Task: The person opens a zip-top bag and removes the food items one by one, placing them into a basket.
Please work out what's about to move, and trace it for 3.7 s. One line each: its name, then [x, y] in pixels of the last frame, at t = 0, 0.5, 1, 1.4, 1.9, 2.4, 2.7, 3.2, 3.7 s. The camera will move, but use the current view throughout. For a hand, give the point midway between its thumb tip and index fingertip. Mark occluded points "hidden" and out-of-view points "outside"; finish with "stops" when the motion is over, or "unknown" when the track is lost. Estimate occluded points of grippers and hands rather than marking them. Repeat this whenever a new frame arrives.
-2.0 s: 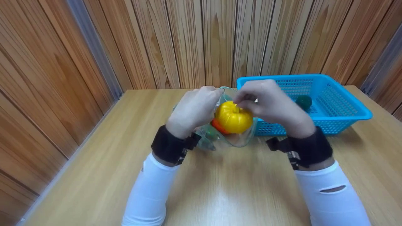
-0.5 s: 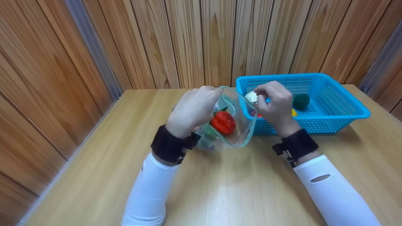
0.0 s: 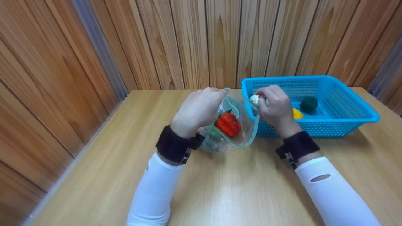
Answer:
red bell pepper: [228, 124] [228, 124] [225, 125] [224, 132] [229, 114] [240, 102] [274, 77] [284, 89] [279, 96]
left hand: [223, 102] [227, 99] [236, 107] [234, 105] [227, 103] [223, 103] [224, 101] [228, 101] [229, 102]
right hand: [264, 93] [246, 105] [228, 127] [227, 132] [227, 116] [239, 103] [273, 80] [286, 90] [284, 94]

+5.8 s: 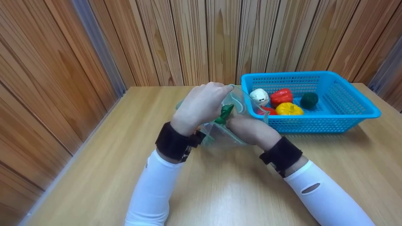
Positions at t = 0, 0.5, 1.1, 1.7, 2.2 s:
dark purple eggplant: hidden [222, 119] [227, 120] [226, 117] [232, 115]

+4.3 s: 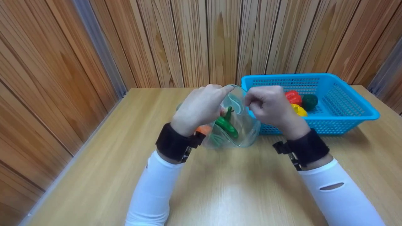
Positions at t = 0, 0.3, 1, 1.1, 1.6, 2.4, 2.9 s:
glossy green cucumber: [227, 127] [227, 127] [222, 124] [222, 123] [229, 113] [243, 91] hidden

